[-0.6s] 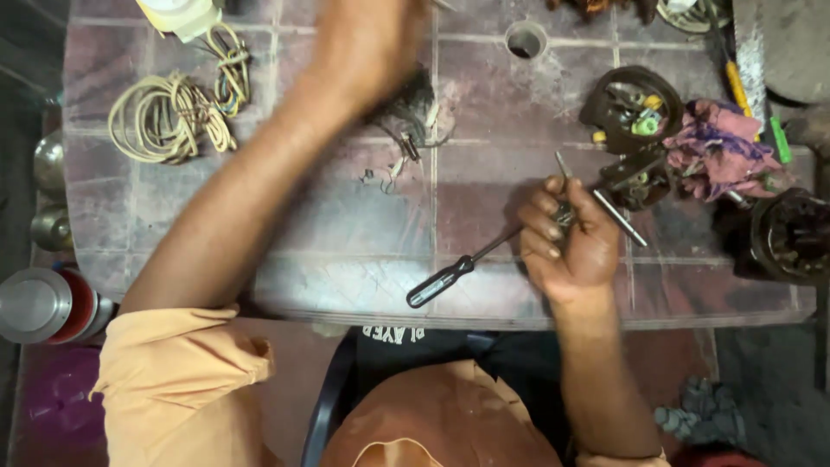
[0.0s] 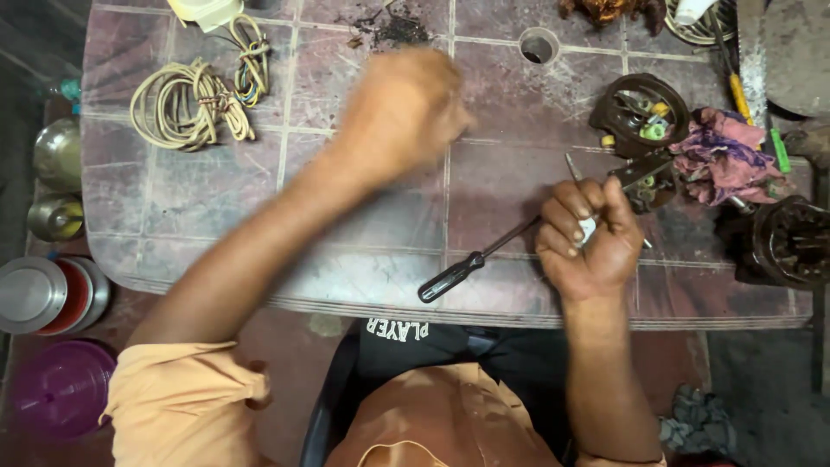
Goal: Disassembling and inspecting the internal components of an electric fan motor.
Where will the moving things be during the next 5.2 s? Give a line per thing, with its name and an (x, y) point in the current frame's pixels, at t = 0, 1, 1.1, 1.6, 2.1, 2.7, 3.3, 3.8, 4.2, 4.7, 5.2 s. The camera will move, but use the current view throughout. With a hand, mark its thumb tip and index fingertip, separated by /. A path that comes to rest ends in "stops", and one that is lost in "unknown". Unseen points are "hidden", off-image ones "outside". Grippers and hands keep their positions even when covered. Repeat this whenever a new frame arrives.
pile of dark wire and insulation scraps: (399, 31) (413, 80) (420, 87) (415, 73) (415, 73) (415, 73) (415, 73) (423, 72) (436, 78) (450, 84) (450, 84)
small white and metal motor part: (585, 230) (588, 236) (589, 238) (584, 238) (587, 239) (588, 239) (584, 241) (581, 242) (587, 244) (627, 265) (665, 281)
left hand: (461, 131)/(460, 98) (411, 5)/(408, 4) (411, 28)/(413, 20) (380, 149)/(365, 136) (415, 207)/(423, 188) (332, 155)/(315, 127) (387, 134)/(383, 120) (439, 154)/(436, 128) (451, 118)/(465, 108) (511, 205)/(521, 179) (574, 235)/(549, 212)
right hand: (619, 183)/(597, 197) (626, 189)/(601, 218) (627, 191)/(602, 219) (621, 193)/(597, 223) (624, 194)/(600, 226) (626, 194)/(602, 226) (621, 196)/(596, 223) (616, 194)/(593, 222) (619, 200)/(593, 225) (680, 231)/(636, 251) (719, 247)/(681, 269)

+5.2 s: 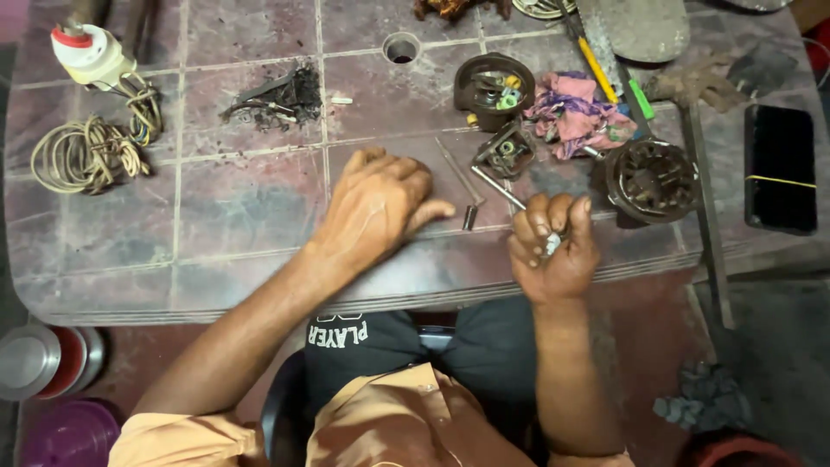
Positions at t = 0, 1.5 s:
left hand: (447, 212)/(420, 195) (427, 182)/(441, 172)

